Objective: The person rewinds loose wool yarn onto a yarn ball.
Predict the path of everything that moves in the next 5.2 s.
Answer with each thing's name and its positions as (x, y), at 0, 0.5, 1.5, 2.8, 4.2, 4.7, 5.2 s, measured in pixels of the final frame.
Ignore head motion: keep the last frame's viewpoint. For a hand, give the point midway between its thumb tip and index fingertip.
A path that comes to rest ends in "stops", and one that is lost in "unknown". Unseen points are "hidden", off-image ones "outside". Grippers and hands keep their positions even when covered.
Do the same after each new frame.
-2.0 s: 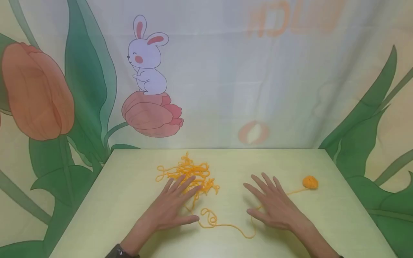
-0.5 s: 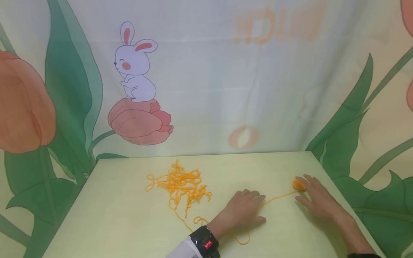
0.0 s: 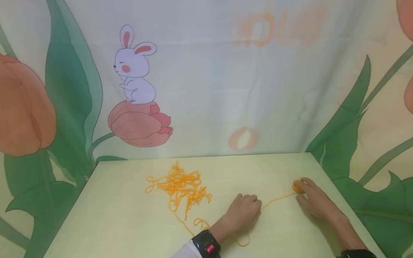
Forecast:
orange yarn ball: (299, 186) (297, 188) (258, 169) (218, 173) (199, 161) (211, 166) (220, 180)
left hand: (247, 201) (239, 198) (192, 182) (210, 168) (193, 157) (205, 163) (213, 175)
right hand: (281, 183) (279, 182) (244, 165) (209, 172) (209, 179) (212, 182) (221, 174)

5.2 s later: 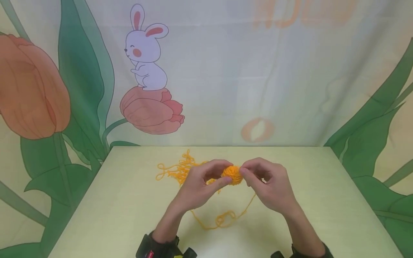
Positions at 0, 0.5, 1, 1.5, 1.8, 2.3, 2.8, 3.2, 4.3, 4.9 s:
orange yarn ball: (232, 176) (237, 185) (225, 169) (218, 161) (217, 160) (221, 164) (226, 172) (231, 181) (221, 165) (218, 163)
left hand: (225, 169) (227, 178) (217, 166) (211, 159) (210, 157) (214, 160) (220, 166) (223, 174) (212, 162) (211, 159)
right hand: (233, 168) (231, 163) (222, 164) (216, 173) (214, 175) (219, 175) (227, 170) (229, 166) (219, 170) (215, 175)

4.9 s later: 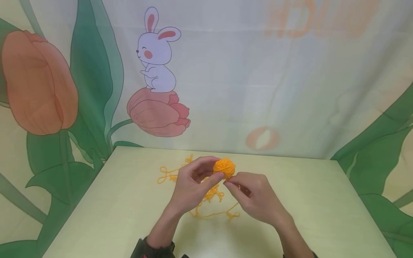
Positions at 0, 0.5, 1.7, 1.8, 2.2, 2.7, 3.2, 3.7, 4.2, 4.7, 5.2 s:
orange yarn ball: (224, 169) (226, 171) (235, 188) (235, 188) (234, 185) (227, 174) (223, 169) (225, 169) (230, 177) (234, 187) (233, 183)
left hand: (217, 165) (218, 166) (227, 180) (227, 180) (225, 179) (218, 168) (216, 164) (218, 165) (222, 172) (226, 180) (223, 177)
right hand: (220, 181) (222, 182) (234, 172) (234, 171) (229, 169) (222, 174) (219, 183) (222, 184) (230, 177) (233, 173) (230, 171)

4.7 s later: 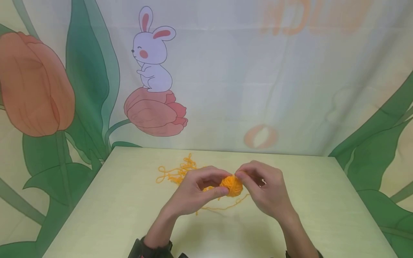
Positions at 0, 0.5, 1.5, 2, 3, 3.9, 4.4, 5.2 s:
orange yarn ball: (231, 186) (229, 182) (218, 164) (220, 165) (231, 183) (229, 181) (219, 166) (220, 165)
left hand: (223, 179) (220, 176) (211, 161) (213, 163) (222, 177) (219, 175) (210, 163) (211, 162)
right hand: (229, 172) (226, 170) (215, 184) (218, 183) (231, 170) (224, 169) (217, 176) (218, 184)

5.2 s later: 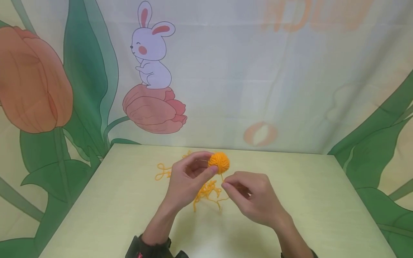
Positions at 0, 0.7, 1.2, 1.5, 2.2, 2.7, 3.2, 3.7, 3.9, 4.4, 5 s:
orange yarn ball: (219, 163) (228, 180) (230, 185) (228, 180) (217, 161) (218, 162) (223, 168) (228, 175) (230, 180) (231, 186) (224, 169)
left hand: (211, 160) (220, 174) (220, 178) (218, 175) (208, 159) (210, 160) (215, 165) (220, 170) (222, 175) (222, 178) (214, 165)
right hand: (217, 182) (229, 172) (228, 168) (223, 167) (214, 177) (214, 183) (223, 178) (231, 173) (233, 169) (230, 166) (220, 171)

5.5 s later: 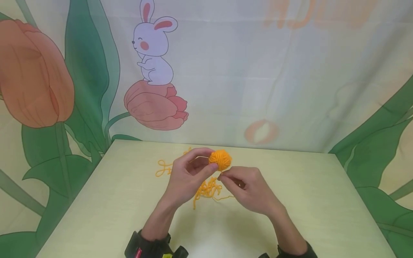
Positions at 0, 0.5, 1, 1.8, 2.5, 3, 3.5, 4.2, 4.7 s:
orange yarn ball: (220, 160) (221, 161) (224, 164) (233, 184) (226, 170) (219, 158) (220, 159) (227, 175) (232, 185)
left hand: (211, 158) (213, 159) (216, 161) (223, 177) (215, 165) (210, 156) (211, 157) (219, 170) (222, 177)
right hand: (215, 176) (217, 176) (225, 173) (231, 165) (221, 169) (215, 174) (218, 178) (228, 173) (231, 170)

